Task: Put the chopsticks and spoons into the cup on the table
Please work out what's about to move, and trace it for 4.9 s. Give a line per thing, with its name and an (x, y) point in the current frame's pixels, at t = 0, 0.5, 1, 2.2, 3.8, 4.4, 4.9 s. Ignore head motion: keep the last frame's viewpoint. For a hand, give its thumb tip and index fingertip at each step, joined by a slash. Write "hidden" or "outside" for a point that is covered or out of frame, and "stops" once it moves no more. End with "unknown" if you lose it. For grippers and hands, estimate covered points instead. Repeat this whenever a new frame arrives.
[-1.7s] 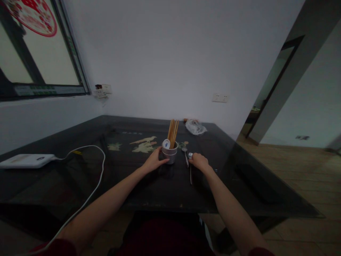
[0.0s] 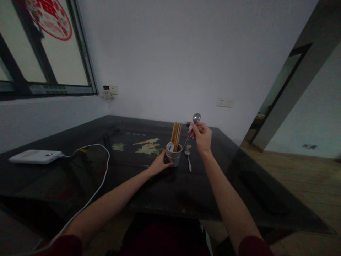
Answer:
long round-bowled metal spoon: (191, 131) (178, 137) (175, 143) stops
left hand: (174, 164)/(170, 152) (174, 164)/(170, 152) (174, 165)/(171, 152) (174, 164)/(170, 152) (198, 163)/(199, 160) (195, 157)/(193, 156) (194, 160)/(194, 158)
right hand: (193, 125)/(194, 126) (177, 135)/(178, 137) (175, 142)/(175, 142) (183, 136)/(182, 139) (197, 161)/(196, 160) (197, 161)/(196, 160) (201, 161)/(199, 160)

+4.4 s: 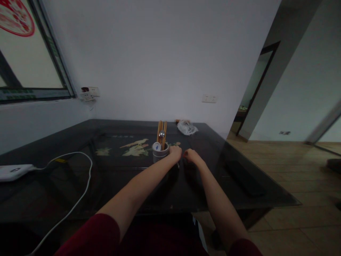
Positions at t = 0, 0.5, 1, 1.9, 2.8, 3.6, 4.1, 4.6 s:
oval metal spoon: (177, 159) (176, 160) (181, 136) (163, 137) (164, 141) stops
left hand: (182, 154)/(181, 153) (182, 156)/(182, 155) (182, 135)/(182, 136) (164, 139)/(163, 137) (163, 142)/(160, 145) stops
right hand: (185, 157)/(184, 157) (189, 157)/(187, 156) (185, 156)/(183, 156) (158, 162)/(164, 144) (157, 162)/(163, 146) stops

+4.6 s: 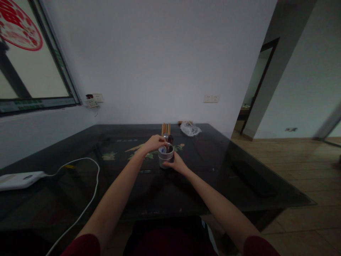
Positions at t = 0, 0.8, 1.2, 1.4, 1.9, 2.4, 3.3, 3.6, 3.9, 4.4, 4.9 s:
metal utensil cup: (166, 157) (166, 157) (166, 157) (166, 157) (166, 157) (166, 156) (170, 155) (175, 155) (184, 154) (199, 155) (202, 154)
oval metal spoon: (169, 144) (169, 145) (170, 145) (203, 141) stops
left hand: (167, 143)/(166, 146) (167, 144)/(167, 146) (166, 141)/(165, 143) (164, 138)/(164, 140) (154, 148)/(156, 147) (156, 151)/(159, 151) (162, 155)/(165, 152) (167, 158)/(168, 153) (170, 162)/(171, 157) (170, 163)/(173, 162) (171, 166)/(175, 166)
right hand: (163, 164)/(167, 150) (163, 164)/(168, 149) (163, 164)/(168, 149) (163, 164)/(168, 149) (163, 164)/(168, 148) (163, 164)/(168, 149) (167, 163)/(171, 150) (172, 162)/(174, 150) (181, 162)/(182, 151) (196, 161)/(197, 151) (199, 160)/(202, 150)

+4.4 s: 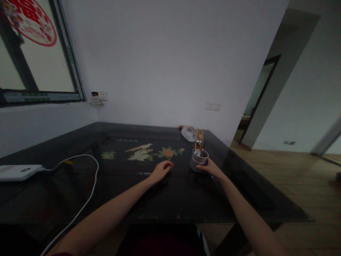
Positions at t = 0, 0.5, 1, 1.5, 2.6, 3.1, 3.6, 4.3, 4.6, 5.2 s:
left hand: (170, 167)/(173, 166) (171, 170)/(175, 170) (171, 171)/(175, 171) (172, 171)/(175, 172) (172, 171)/(175, 172) (172, 171)/(175, 170) (172, 172)/(175, 170) (170, 157)/(171, 152) (169, 156)/(169, 149) (170, 158)/(177, 157)
right hand: (197, 167)/(198, 157) (200, 166)/(202, 157) (200, 166)/(203, 156) (200, 166)/(203, 155) (201, 165)/(205, 155) (201, 165)/(206, 156) (203, 163)/(208, 154) (171, 159)/(169, 152) (166, 160)/(164, 152) (167, 161)/(162, 156)

